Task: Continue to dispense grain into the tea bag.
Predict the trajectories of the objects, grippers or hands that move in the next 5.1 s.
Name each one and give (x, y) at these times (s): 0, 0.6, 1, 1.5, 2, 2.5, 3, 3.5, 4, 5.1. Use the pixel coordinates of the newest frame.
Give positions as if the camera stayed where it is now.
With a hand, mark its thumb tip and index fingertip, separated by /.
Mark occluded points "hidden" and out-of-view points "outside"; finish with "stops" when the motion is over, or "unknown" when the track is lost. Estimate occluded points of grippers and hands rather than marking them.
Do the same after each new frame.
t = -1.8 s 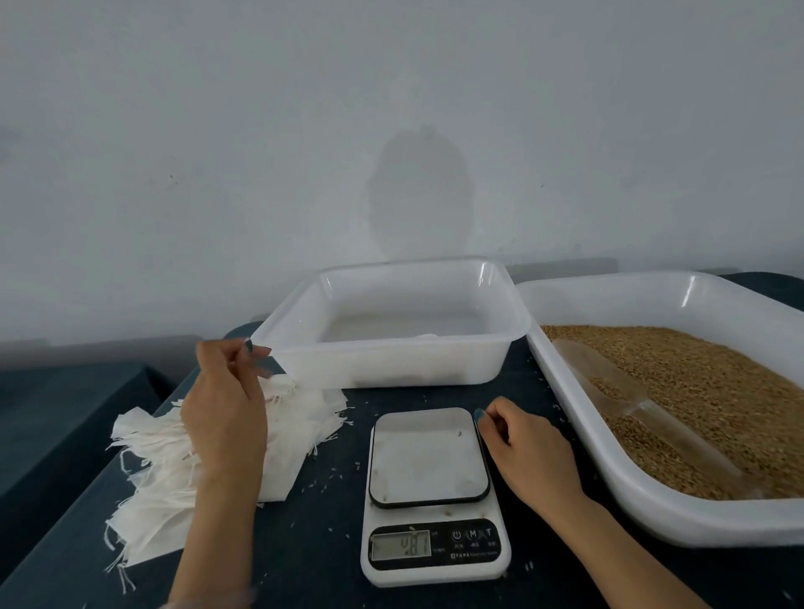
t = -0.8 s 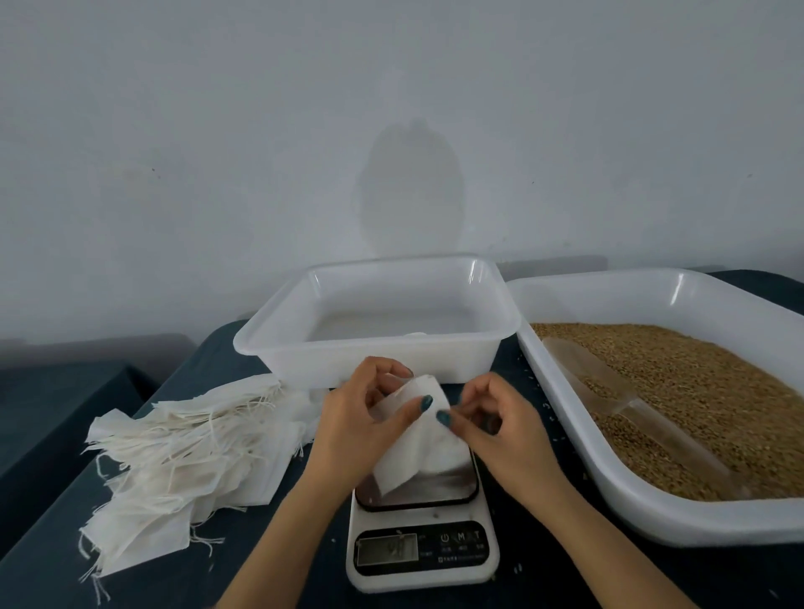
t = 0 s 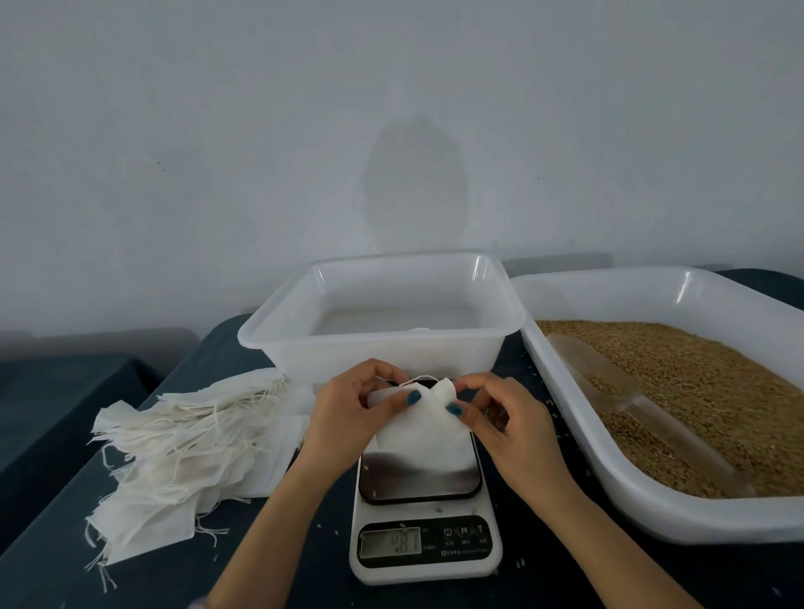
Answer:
white drawstring tea bag: (422, 427) (416, 404) (423, 405) (422, 416) (414, 406) (404, 399) (402, 401) (394, 393) (396, 394) (393, 387)
clear plastic scoop: (631, 399) (631, 399) (631, 399) (631, 399) (631, 399) (629, 401) (628, 402) (604, 347) (600, 382) (494, 350)
left hand: (414, 391)/(406, 386) (405, 378)/(395, 397) (433, 414)/(430, 392) (442, 435)/(434, 400) (426, 423)/(413, 404) (420, 416)/(398, 407) (418, 417)/(399, 403) (402, 410)/(395, 393) (406, 410)/(396, 393) (412, 406)/(398, 389)
right hand: (450, 405)/(451, 390) (425, 438)/(436, 404) (444, 413)/(461, 418) (435, 425)/(431, 417) (467, 399)/(456, 391) (528, 349)/(540, 344) (641, 397)/(644, 389) (618, 356)/(628, 359) (610, 390)/(598, 385) (532, 343)/(511, 331)

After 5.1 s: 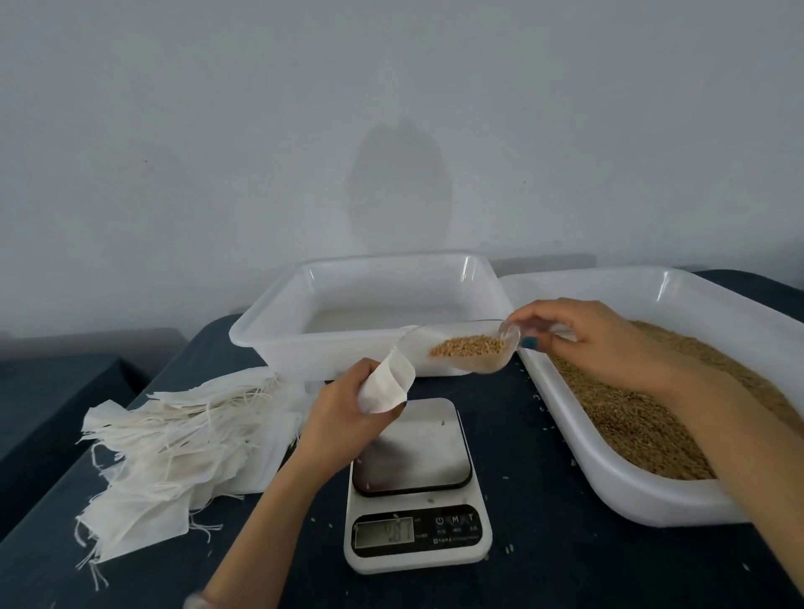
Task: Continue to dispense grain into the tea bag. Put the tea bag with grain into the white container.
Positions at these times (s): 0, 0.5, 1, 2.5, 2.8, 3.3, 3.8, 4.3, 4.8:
white drawstring tea bag: (386, 383) (396, 397) (398, 402) (377, 403) (416, 413) (399, 422) (394, 424) (397, 424) (410, 400)
clear plastic scoop: (484, 345) (470, 355) (454, 354) (582, 326) (600, 392) stops
left hand: (404, 401)/(390, 385) (415, 412)/(400, 388) (431, 414)/(410, 381) (382, 359)/(402, 367) (401, 379)/(420, 380) (371, 364)/(375, 376) (340, 358)/(356, 375) (353, 363)/(354, 388) (397, 370)/(408, 359)
right hand: (519, 338)/(500, 327) (508, 339)/(486, 323) (485, 330)/(464, 314) (599, 325)/(623, 341) (598, 378)/(632, 384) (428, 391)/(440, 393) (466, 405)/(479, 408) stops

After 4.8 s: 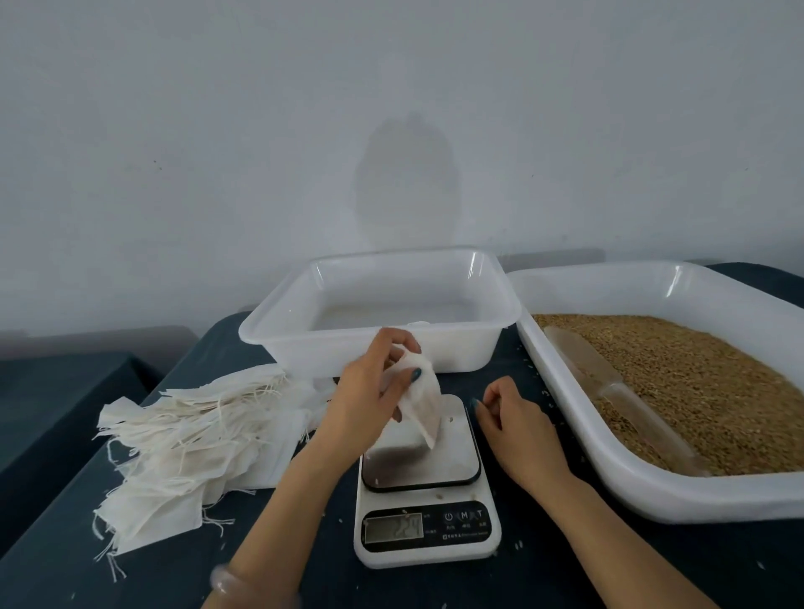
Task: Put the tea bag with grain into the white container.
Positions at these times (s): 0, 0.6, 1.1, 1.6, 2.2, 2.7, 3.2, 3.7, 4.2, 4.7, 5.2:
white drawstring tea bag: (418, 397) (452, 306) hidden hidden hidden hidden hidden hidden hidden hidden hidden
white drawstring tea bag: hidden hidden hidden hidden hidden hidden (336, 359) (419, 401) (425, 396) (414, 384) (425, 396)
left hand: (405, 367)/(415, 355) (419, 298)/(447, 293) (442, 313)/(441, 326) (408, 334)/(413, 319) (252, 388)/(235, 400) (251, 384)/(249, 387) (319, 338)/(309, 345) (412, 378)/(400, 367) (421, 389)/(409, 381) (403, 370)/(394, 374) (449, 444)/(429, 353)
right hand: (475, 400)/(489, 405) (474, 401)/(486, 405) (473, 402)/(486, 406) (470, 402)/(486, 407) (470, 405)/(485, 408) (470, 406)/(484, 408) (470, 394)/(483, 397) (447, 394)/(446, 387) (451, 388)/(463, 385) (422, 431)/(435, 391) (442, 417)/(445, 409)

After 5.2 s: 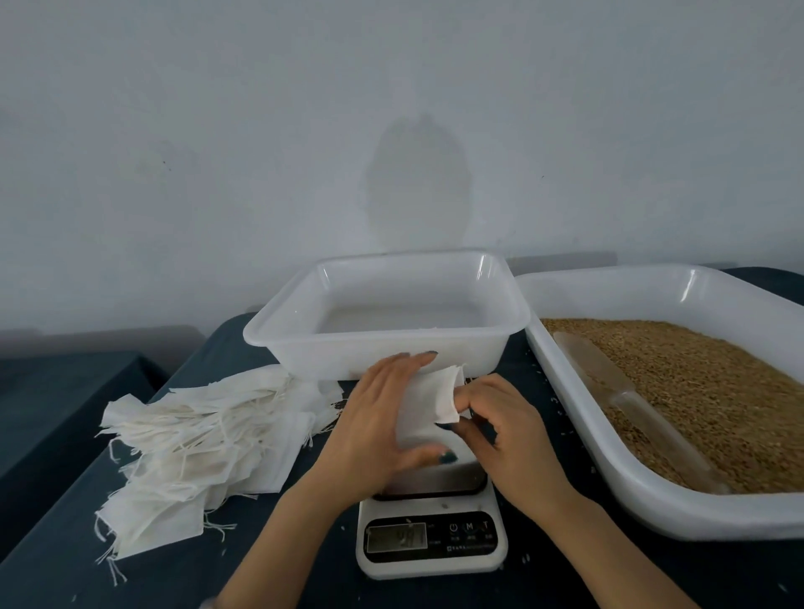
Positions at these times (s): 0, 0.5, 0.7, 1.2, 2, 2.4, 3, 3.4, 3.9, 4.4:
white drawstring tea bag: (430, 402) (424, 410) (425, 412) (417, 406) (408, 400) (410, 401) (409, 402) (409, 400) (408, 397) (398, 385)
clear plastic scoop: (621, 396) (621, 396) (621, 396) (621, 396) (621, 401) (614, 378) (599, 352) (610, 344) (605, 348) (578, 308)
left hand: (454, 452)/(435, 358) (428, 438)/(421, 400) (422, 434)/(419, 406) (407, 422)/(412, 413) (402, 421)/(402, 410) (402, 421)/(405, 410) (403, 421)/(405, 412) (405, 417)/(408, 407) (415, 413)/(414, 403) (417, 402)/(403, 387)
right hand: (447, 424)/(450, 416) (428, 433)/(438, 425) (429, 434)/(436, 431) (480, 392)/(470, 382) (623, 407)/(636, 394) (616, 386)/(625, 376) (615, 372)/(600, 343) (613, 359)/(615, 366) (588, 361)/(608, 370) (591, 319)/(591, 328)

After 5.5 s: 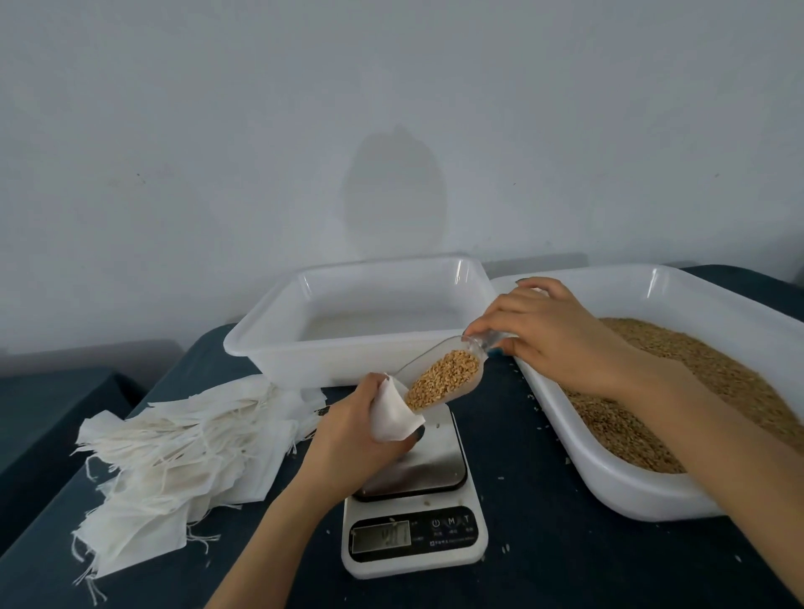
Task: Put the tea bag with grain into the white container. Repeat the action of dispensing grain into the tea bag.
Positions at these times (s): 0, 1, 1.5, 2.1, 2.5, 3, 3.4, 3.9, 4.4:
white drawstring tea bag: (393, 411) (389, 412) (375, 411) (381, 389) (399, 425) (394, 427) (394, 427) (398, 430) (307, 436)
clear plastic scoop: (455, 364) (441, 361) (450, 356) (578, 362) (580, 384) (592, 389) stops
left hand: (423, 428)/(398, 390) (417, 424)/(398, 390) (400, 396)/(395, 390) (386, 340)/(412, 356) (381, 401)/(395, 383) (332, 363)/(355, 370) (334, 363)/(358, 376) (394, 403)/(377, 404) (317, 409)/(314, 408)
right hand: (493, 346)/(462, 331) (476, 330)/(448, 319) (493, 346)/(470, 342) (586, 358)/(613, 370) (550, 350)/(571, 363) (457, 379)/(460, 387) (459, 391)/(466, 401) stops

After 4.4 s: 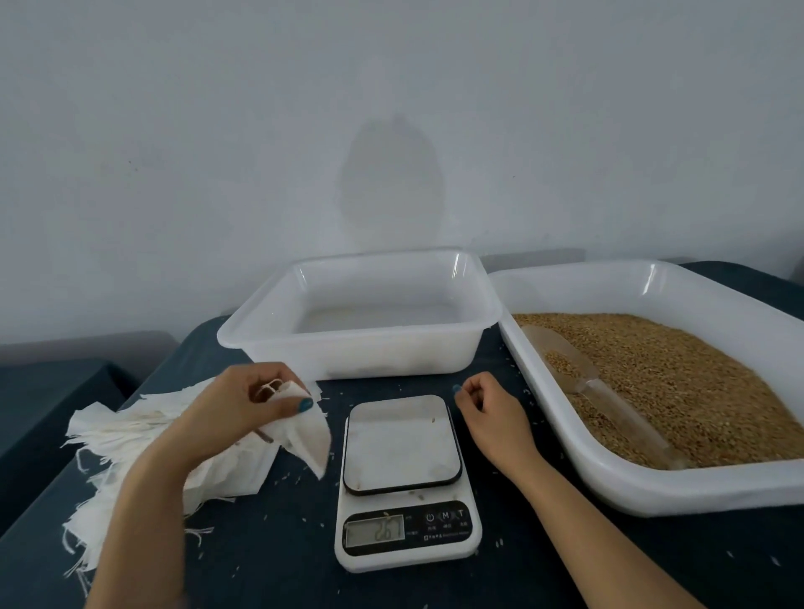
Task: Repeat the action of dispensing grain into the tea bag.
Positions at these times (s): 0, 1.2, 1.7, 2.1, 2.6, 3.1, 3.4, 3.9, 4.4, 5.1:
white drawstring tea bag: (301, 429) (326, 327) stops
white drawstring tea bag: hidden hidden hidden hidden (254, 389) (232, 334) (304, 354) (399, 426) (404, 406) (400, 388)
left hand: (311, 402)/(308, 401) (268, 303)/(275, 326) (248, 391)/(231, 374) (231, 387)/(241, 400) (241, 383)/(235, 385) (186, 338)/(182, 341) (272, 330)/(280, 337) (398, 384)/(397, 392) (407, 397)/(390, 378) (392, 374)/(391, 388)
right hand: (454, 387)/(461, 397) (452, 392)/(458, 399) (450, 392)/(457, 400) (449, 393)/(457, 399) (450, 392)/(457, 398) (453, 386)/(460, 395) (453, 385)/(460, 393) (414, 396)/(411, 391) (425, 391)/(447, 381) (404, 418)/(420, 386)

